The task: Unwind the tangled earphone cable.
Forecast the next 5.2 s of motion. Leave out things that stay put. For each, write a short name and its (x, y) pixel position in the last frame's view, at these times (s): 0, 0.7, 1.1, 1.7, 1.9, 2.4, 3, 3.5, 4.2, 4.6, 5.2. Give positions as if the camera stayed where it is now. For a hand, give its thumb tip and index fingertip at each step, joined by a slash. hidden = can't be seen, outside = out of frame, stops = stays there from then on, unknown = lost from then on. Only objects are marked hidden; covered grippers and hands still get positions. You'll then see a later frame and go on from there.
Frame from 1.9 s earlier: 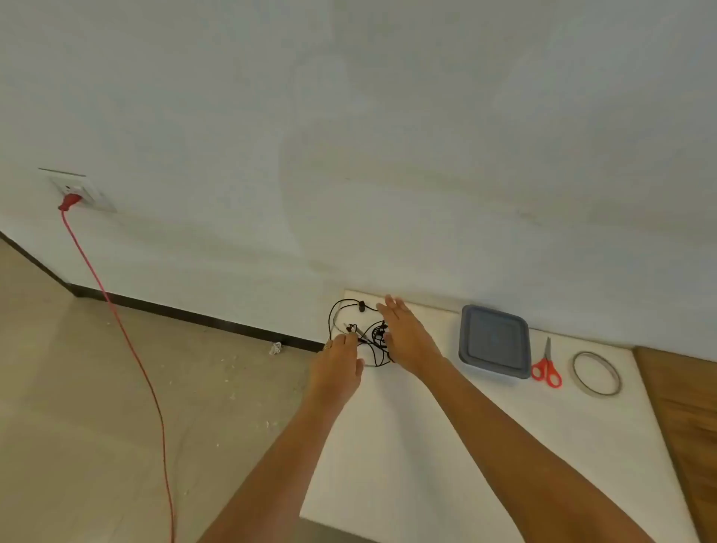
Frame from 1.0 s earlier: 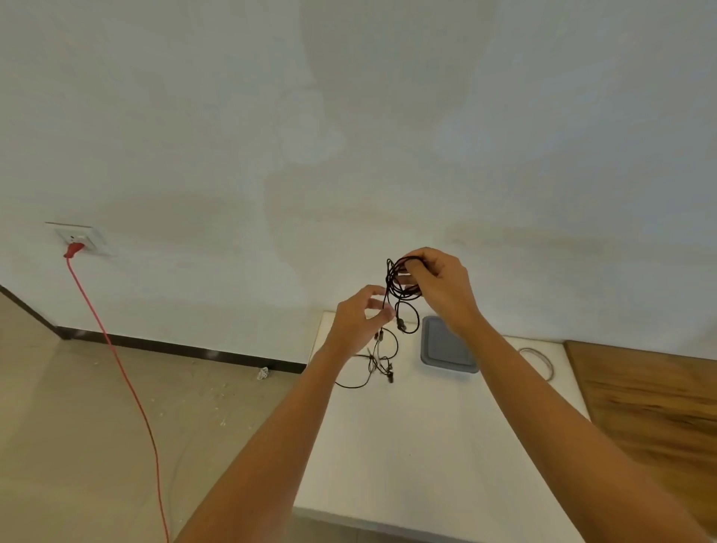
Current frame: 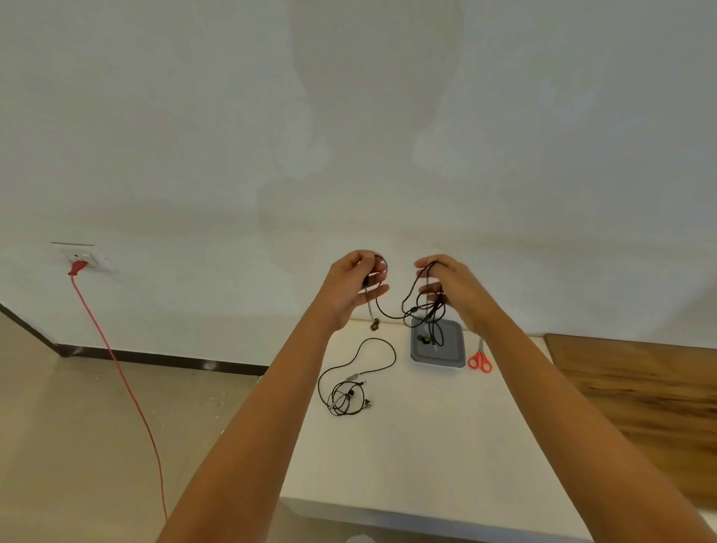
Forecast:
black wired earphones with inline remote: (426, 308) (418, 364) (440, 396) (467, 377) (448, 366) (440, 351) (435, 423) (532, 434) (472, 400) (490, 410) (494, 412)
left hand: (377, 256)/(387, 260) (414, 336)/(404, 357) (331, 351)/(336, 372) (388, 391)/(379, 408) (404, 364)/(412, 382) (415, 387)/(412, 392) (433, 363)/(432, 364) (387, 363)/(387, 399) (341, 369)/(349, 388) (319, 375)/(316, 368) (302, 348)/(320, 360)
right hand: (426, 272)/(410, 271) (408, 326)/(401, 326) (466, 370)/(463, 370) (481, 330)/(472, 337) (481, 319)/(469, 329) (507, 301)/(498, 307) (428, 397)/(418, 354) (507, 370)/(497, 349) (493, 335)/(478, 344) (482, 355)/(481, 380) (482, 367)/(505, 399)

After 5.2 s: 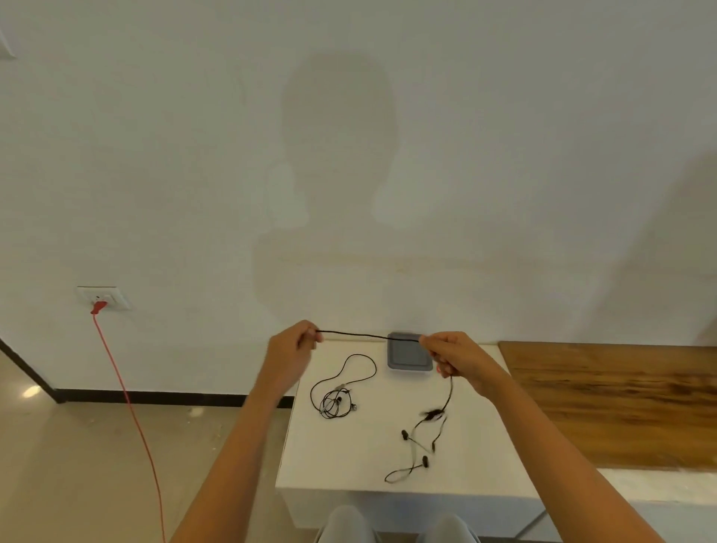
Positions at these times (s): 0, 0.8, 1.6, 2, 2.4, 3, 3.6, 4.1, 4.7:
black wired earphones with inline remote: (431, 364) (424, 387) (413, 342) (430, 340) (435, 342) (403, 344) (376, 363) (378, 350) (383, 322)
left hand: (300, 334)/(313, 341) (352, 340)/(358, 352) (296, 335)/(295, 338) (241, 332)/(236, 336) (233, 368)/(201, 393) (288, 412)/(281, 423) (373, 367)/(372, 355) (363, 349)/(362, 355) (350, 316)/(354, 318)
right hand: (423, 336)/(437, 353) (390, 354)/(393, 371) (432, 330)/(429, 330) (468, 324)/(463, 323) (468, 328)/(466, 329) (413, 357)/(415, 351) (373, 371)/(374, 366) (411, 336)/(406, 342) (416, 323)/(419, 342)

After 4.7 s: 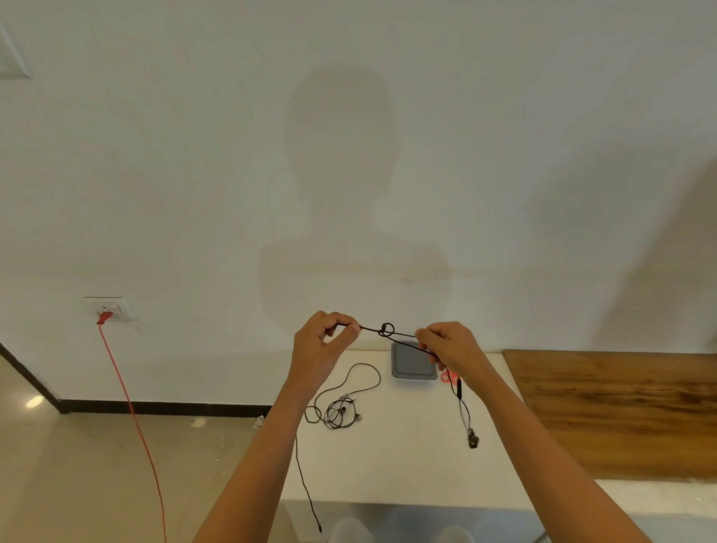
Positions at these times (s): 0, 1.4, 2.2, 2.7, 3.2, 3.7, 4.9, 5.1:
black wired earphones with inline remote: (388, 331) (406, 326) (406, 325) (398, 321) (390, 339) (388, 343) (369, 326) (367, 324)
left hand: (355, 326)/(359, 328) (360, 328)/(367, 339) (367, 324)/(342, 346) (353, 328)/(323, 353) (347, 318)/(337, 339) (356, 308)/(344, 324) (356, 271)/(343, 288) (355, 264)/(342, 281)
right hand: (420, 333)/(424, 351) (429, 323)/(438, 312) (427, 319)/(424, 311) (444, 306)/(454, 296) (424, 350)/(415, 347) (422, 370)/(415, 360) (422, 423)/(430, 434) (408, 437)/(414, 454)

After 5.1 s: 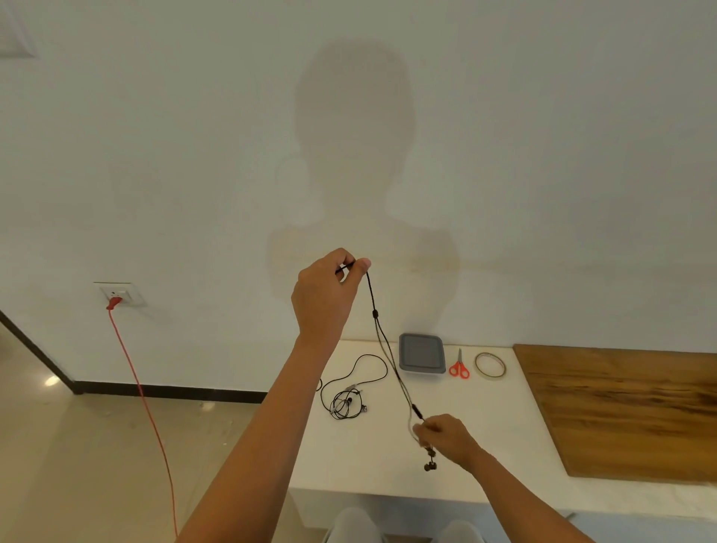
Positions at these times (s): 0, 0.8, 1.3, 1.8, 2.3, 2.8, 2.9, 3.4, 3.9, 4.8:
black wired earphones with inline remote: (376, 317) (374, 334) (385, 346) (424, 409) (423, 385) (421, 334) (420, 339) (366, 385) (357, 362) (369, 363)
left hand: (365, 254)/(352, 273) (392, 287)/(375, 301) (374, 308)/(373, 332) (357, 313)/(358, 338) (347, 307)/(350, 322) (301, 284)/(302, 294) (300, 283)/(300, 294) (348, 289)/(348, 300) (347, 281)/(349, 289) (284, 271)/(289, 278)
right hand: (416, 431)/(421, 448) (377, 331)/(372, 313) (378, 326)/(368, 306) (412, 326)/(403, 310) (396, 322)/(401, 344) (451, 346)/(446, 359) (454, 353)/(450, 364) (368, 367)/(361, 346) (348, 381)/(349, 355) (382, 374)/(379, 388)

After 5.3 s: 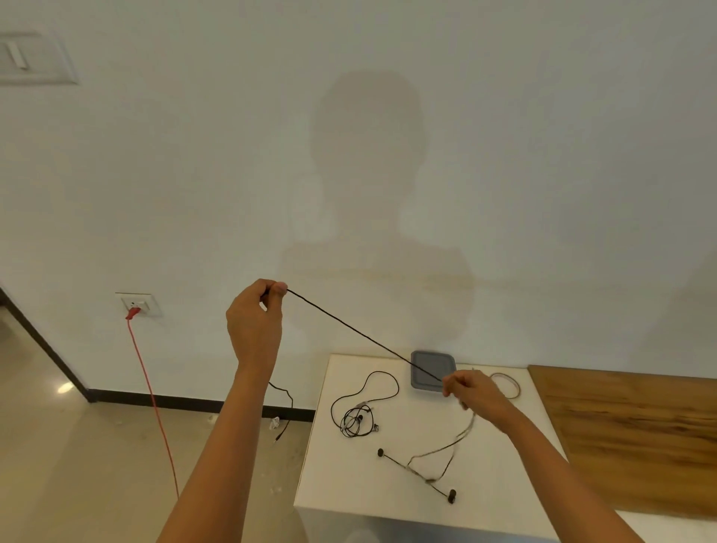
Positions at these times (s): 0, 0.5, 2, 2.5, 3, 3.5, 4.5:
black wired earphones with inline remote: (414, 366) (378, 393) (403, 390) (391, 416) (421, 417) (390, 375) (393, 377)
left hand: (281, 282)/(285, 286) (370, 315)/(367, 331) (368, 334)/(366, 364) (380, 324)/(396, 327) (396, 360)/(413, 377) (387, 334)/(398, 338) (398, 352)/(411, 359)
right hand: (449, 377)/(447, 395) (384, 343)/(380, 327) (411, 334)/(398, 343) (384, 387)/(377, 409) (418, 331)/(411, 345) (390, 387)/(385, 415) (405, 379)/(403, 406)

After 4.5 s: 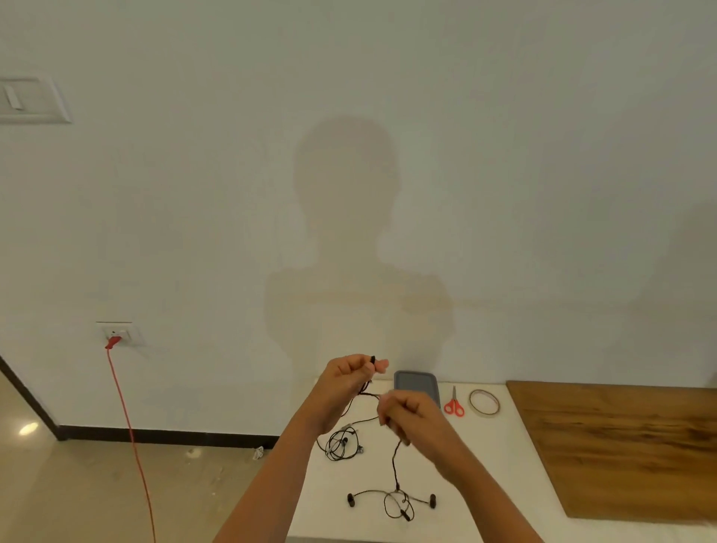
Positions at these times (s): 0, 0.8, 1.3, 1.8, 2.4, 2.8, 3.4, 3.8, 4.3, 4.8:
black wired earphones with inline remote: (372, 392) (369, 386) (354, 353) (360, 357) (349, 360) (352, 362) (378, 379) (370, 362) (374, 376) (380, 370)
left hand: (376, 368)/(388, 374) (366, 358)/(372, 372) (345, 331)/(355, 337) (358, 336)/(367, 342) (357, 334)/(368, 342) (355, 335)/(365, 340) (380, 365)/(392, 375) (364, 339)/(375, 346) (376, 359)/(387, 371) (378, 349)/(391, 359)
right hand: (382, 392)/(380, 419) (401, 368)/(395, 385) (404, 368)/(397, 384) (378, 393)/(378, 422) (391, 386)/(393, 393) (393, 387)/(388, 398) (390, 335)/(385, 348) (381, 380)/(376, 403) (391, 381)/(393, 392) (385, 347)/(384, 361)

